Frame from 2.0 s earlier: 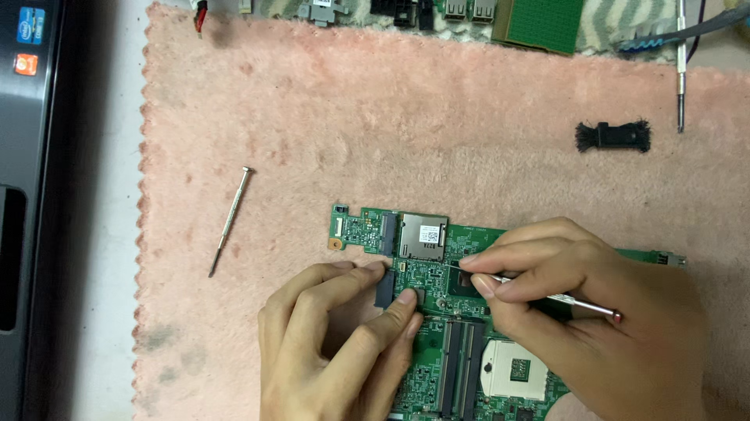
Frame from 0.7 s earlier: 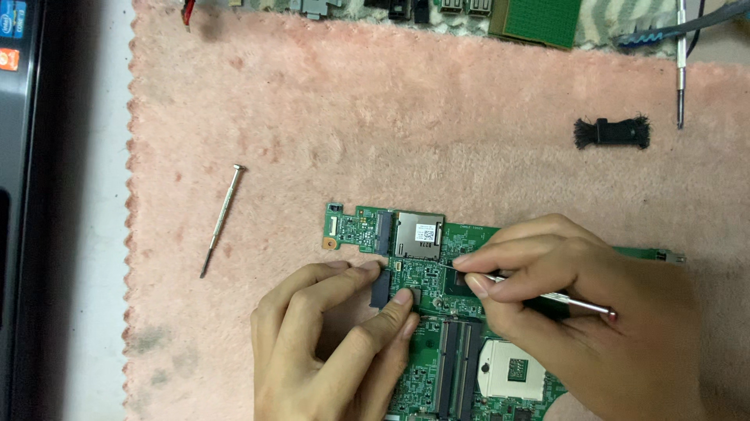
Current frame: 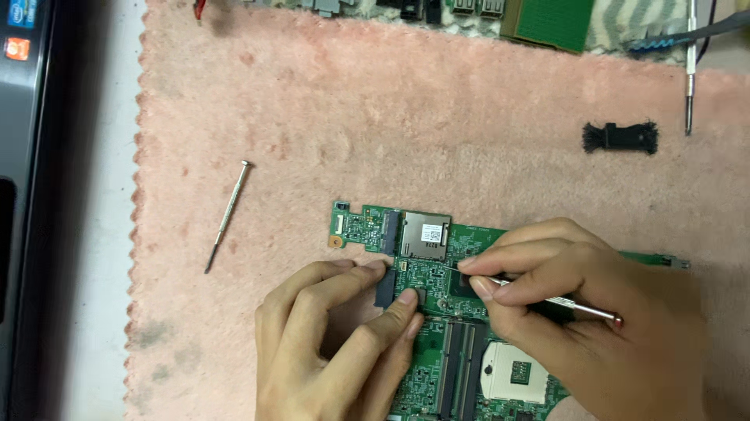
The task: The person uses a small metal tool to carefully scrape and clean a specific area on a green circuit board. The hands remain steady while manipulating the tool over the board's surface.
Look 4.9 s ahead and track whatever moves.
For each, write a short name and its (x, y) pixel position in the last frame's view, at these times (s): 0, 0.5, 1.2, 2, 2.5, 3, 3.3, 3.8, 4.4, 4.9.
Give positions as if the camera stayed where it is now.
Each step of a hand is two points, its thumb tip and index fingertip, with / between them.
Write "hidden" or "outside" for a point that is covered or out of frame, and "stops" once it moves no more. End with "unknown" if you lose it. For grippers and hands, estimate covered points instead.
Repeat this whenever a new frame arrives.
right hand: (480, 283)/(496, 301) (478, 278)/(501, 308) (474, 277)/(494, 303) (476, 281)/(496, 305) (469, 282)/(492, 297) (469, 282)/(491, 297) (470, 281)/(495, 296) (472, 281)/(488, 297) (481, 280)/(491, 307) (486, 299)/(502, 302)

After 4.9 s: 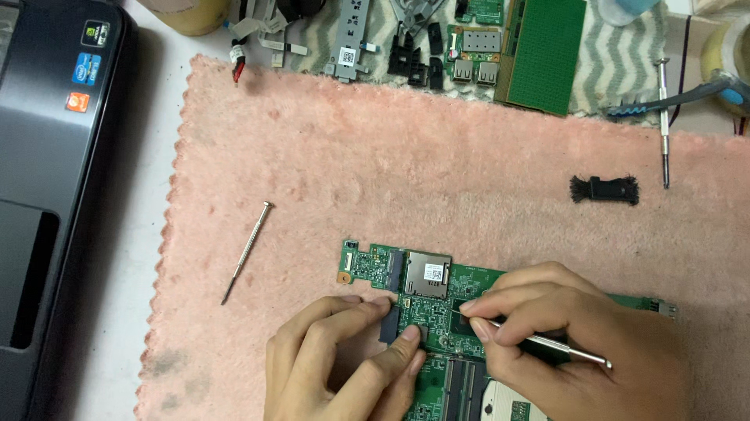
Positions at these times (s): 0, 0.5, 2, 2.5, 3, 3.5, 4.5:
right hand: (482, 337)/(497, 341) (483, 341)/(484, 342) (471, 315)/(498, 334) (470, 317)/(496, 333) (469, 320)/(504, 332) (469, 318)/(505, 339) (469, 326)/(509, 349)

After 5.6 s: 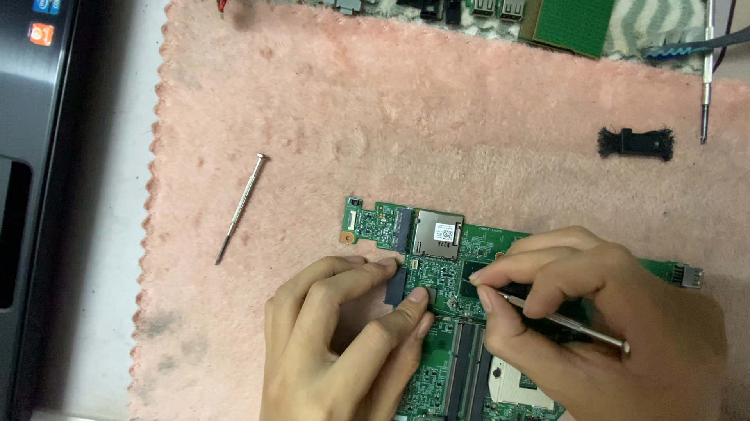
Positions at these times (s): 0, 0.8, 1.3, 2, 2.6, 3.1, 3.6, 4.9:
small silver precision screwdriver: (547, 315) (551, 312) (546, 309) (550, 311) (551, 312) (552, 311) (585, 280) (546, 303)
right hand: (490, 312)/(520, 293) (485, 288)/(547, 311) (482, 290)/(535, 307) (486, 292)/(535, 310) (489, 294)/(537, 318) (487, 289)/(543, 316) (519, 247)/(598, 257) (491, 282)/(490, 280)

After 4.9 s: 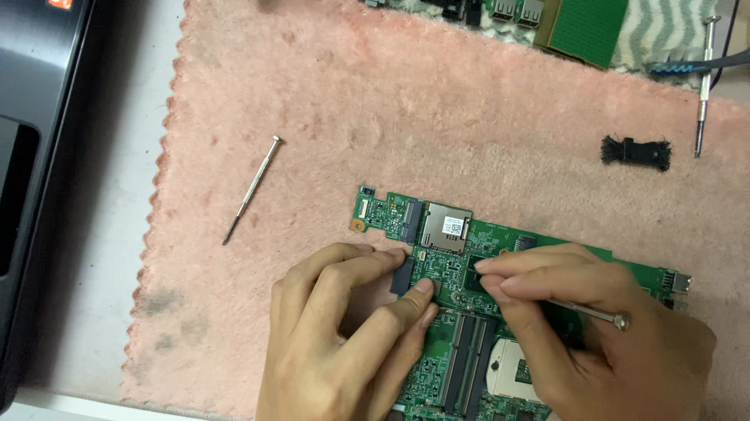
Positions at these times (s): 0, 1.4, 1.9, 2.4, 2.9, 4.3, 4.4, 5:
small silver precision screwdriver: (547, 298) (562, 287) (554, 291) (559, 291) (561, 292) (562, 295) (554, 298) (555, 304)
left hand: (429, 299)/(425, 289) (435, 312)/(434, 298) (437, 310)/(429, 308) (435, 307)/(431, 305) (436, 308)/(433, 303) (436, 308)/(437, 285) (436, 307)/(435, 287) (439, 303)/(439, 292)
right hand: (494, 276)/(495, 274) (502, 276)/(524, 280) (495, 270)/(515, 279) (498, 272)/(518, 281) (499, 272)/(518, 281) (498, 274)/(521, 285) (492, 285)/(519, 286) (493, 287)/(513, 288)

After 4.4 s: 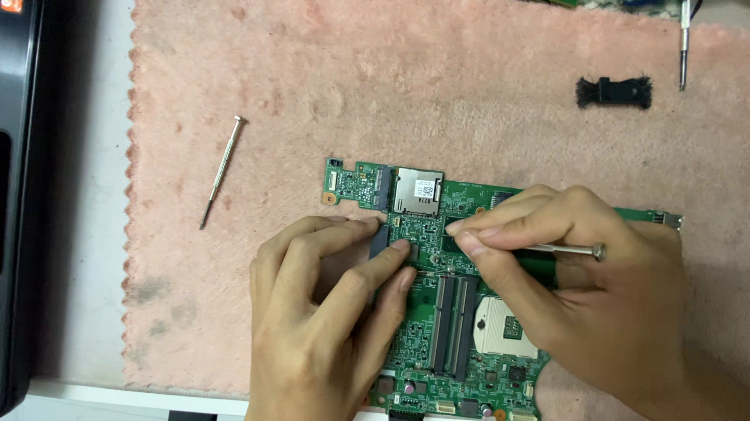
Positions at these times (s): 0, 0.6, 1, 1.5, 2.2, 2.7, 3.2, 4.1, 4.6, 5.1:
small silver precision screwdriver: (525, 246) (526, 251) (529, 251) (527, 265) (503, 299) (514, 301) (513, 279) (518, 272) (507, 291) (515, 282)
left hand: (407, 266)/(404, 246) (409, 262)/(408, 251) (409, 264)/(405, 253) (401, 269)/(400, 254) (398, 270)/(397, 250) (398, 268)/(398, 251) (394, 261)/(389, 257) (395, 267)/(388, 251) (397, 266)/(394, 249) (397, 266)/(397, 249)
right hand: (464, 241)/(489, 237) (464, 242)/(483, 240) (471, 241)/(486, 239) (465, 251)/(483, 252) (449, 290)/(458, 277) (449, 266)/(478, 297) (459, 252)/(477, 286) (460, 253)/(483, 284) (445, 275)/(474, 299) (452, 251)/(486, 288)

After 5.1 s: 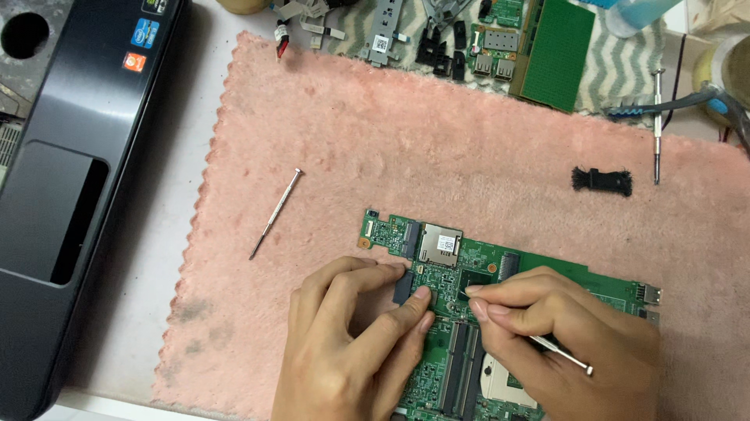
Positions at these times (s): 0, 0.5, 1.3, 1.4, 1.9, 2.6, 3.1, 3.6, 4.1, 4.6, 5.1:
small silver precision screwdriver: (526, 332) (527, 325) (527, 322) (529, 323) (525, 323) (527, 320) (527, 323) (533, 323) (531, 324) (532, 316) (533, 315)
left hand: (426, 310)/(428, 296) (427, 307)/(426, 293) (428, 304)/(430, 291) (429, 307)/(428, 293) (426, 307)/(427, 296) (425, 310)/(428, 297) (429, 323)/(434, 306) (445, 332)/(446, 311) (441, 337)/(446, 315) (441, 333)/(443, 308) (433, 316)/(432, 297)
right hand: (473, 301)/(502, 335) (472, 306)/(497, 327) (474, 291)/(497, 315) (471, 288)/(496, 314) (473, 294)/(496, 324) (474, 294)/(497, 316) (477, 308)/(510, 327) (485, 313)/(509, 331) (472, 322)/(518, 348) (482, 312)/(511, 327) (478, 302)/(529, 324)

